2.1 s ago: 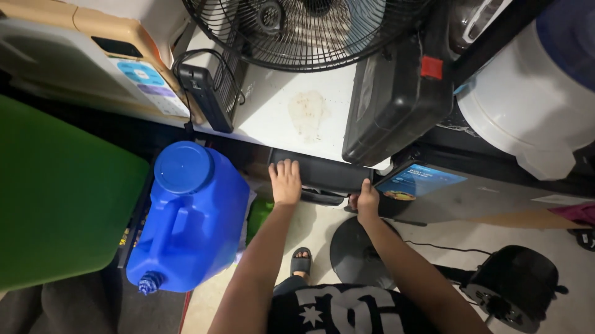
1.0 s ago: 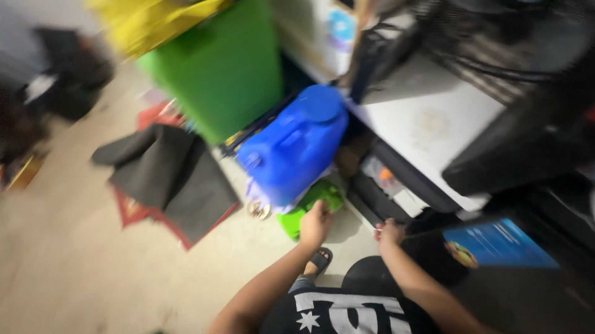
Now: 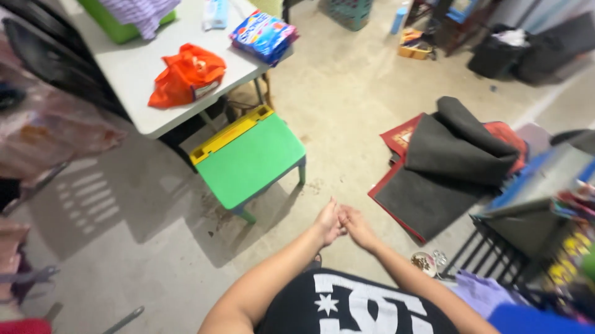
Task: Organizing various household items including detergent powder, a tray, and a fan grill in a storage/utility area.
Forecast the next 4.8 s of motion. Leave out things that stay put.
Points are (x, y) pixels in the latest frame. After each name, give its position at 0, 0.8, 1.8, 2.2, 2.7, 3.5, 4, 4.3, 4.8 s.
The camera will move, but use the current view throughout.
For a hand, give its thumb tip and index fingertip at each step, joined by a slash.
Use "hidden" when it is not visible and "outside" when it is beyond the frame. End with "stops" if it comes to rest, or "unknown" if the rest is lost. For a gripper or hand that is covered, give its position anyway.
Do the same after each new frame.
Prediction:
orange tote bag: (188, 77) (188, 77) (183, 55) (213, 44) (259, 98) (314, 146) (334, 207) (371, 233) (407, 331)
left hand: (334, 199)/(353, 211) (251, 101)/(251, 103) (191, 63)/(190, 64) (197, 44)/(194, 42) (247, 97)/(245, 98) (311, 116)/(311, 125) (346, 178)/(342, 214) (368, 238)/(364, 253) outside
right hand: (343, 218)/(342, 208) (351, 115)/(350, 117) (277, 53)/(274, 56) (233, 45)/(228, 40) (253, 89)/(251, 95) (285, 135)/(287, 148) (320, 218)/(329, 226) (370, 276)/(372, 266) outside

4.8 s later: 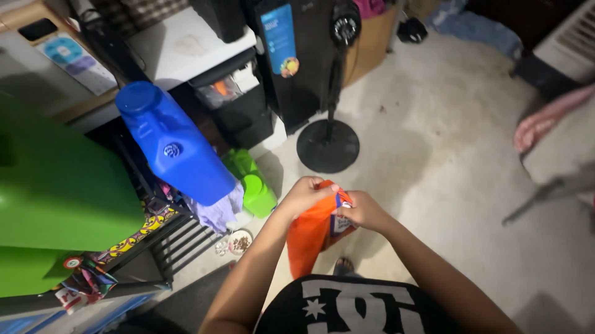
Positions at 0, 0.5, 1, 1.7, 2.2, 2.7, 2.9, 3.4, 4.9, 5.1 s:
orange tote bag: (316, 225) (324, 151) (277, 132) (216, 48) (203, 42) (226, 49) (226, 49) (226, 49) hidden hidden
black fan grill with blades: hidden hidden outside outside outside outside outside outside (221, 290) outside
left hand: (335, 188)/(331, 193) (325, 136)/(311, 121) (269, 99)/(261, 99) (230, 70)/(196, 48) (231, 61)/(203, 45) (132, 4)/(138, 5) (149, 9)/(144, 3) (167, 17)/(154, 10) (344, 308)/(311, 321) outside
right hand: (335, 217)/(334, 202) (312, 118)/(317, 131) (274, 112)/(270, 103) (218, 36)/(217, 39) (197, 2)/(208, 4) outside outside outside (266, 175)/(250, 199) (268, 237)/(258, 258)

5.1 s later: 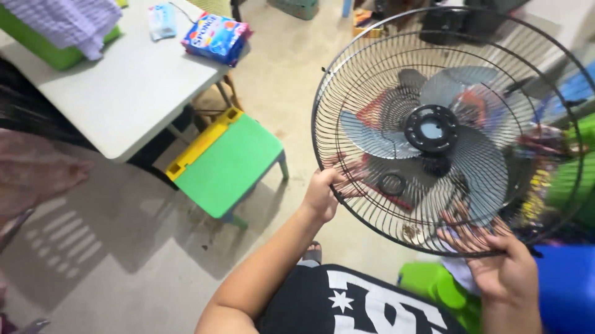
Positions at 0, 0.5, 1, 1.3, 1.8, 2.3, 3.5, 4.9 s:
black fan grill with blades: (431, 129) (323, 54) (230, 45) (187, 63) (166, 85) (153, 83) (147, 84) (147, 84)
blue Sponge detergent packs: (217, 37) (217, 37) (217, 37) (217, 37) (217, 37) (229, 44) (235, 54) (330, 59)
left hand: (340, 177)/(351, 154) (275, 122)/(280, 104) (222, 114)/(218, 111) (210, 120)/(199, 121) (203, 129)/(191, 136) (183, 131)/(186, 135) (228, 56)/(234, 68) (317, 51)/(322, 60)
right hand: (490, 237)/(478, 216) (391, 120)/(386, 106) (296, 49)/(288, 60) (256, 46)/(252, 51) (237, 58)/(232, 62) (239, 35)/(242, 14) (242, 36)/(253, 47) (338, 36)/(335, 47)

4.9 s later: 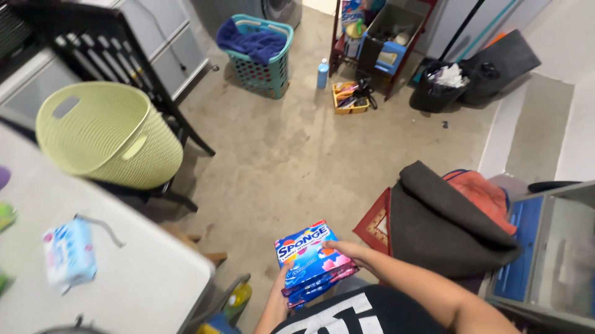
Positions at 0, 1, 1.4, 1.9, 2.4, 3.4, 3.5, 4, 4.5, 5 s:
blue Sponge detergent packs: (313, 262) (361, 164) (426, 228) outside outside outside outside hidden hidden hidden
left hand: (294, 259)/(302, 257) (343, 153)/(347, 164) (414, 205)/(409, 211) outside outside outside outside unknown
right hand: (322, 244)/(319, 251) (372, 173)/(363, 175) (433, 244)/(421, 237) outside outside outside outside unknown

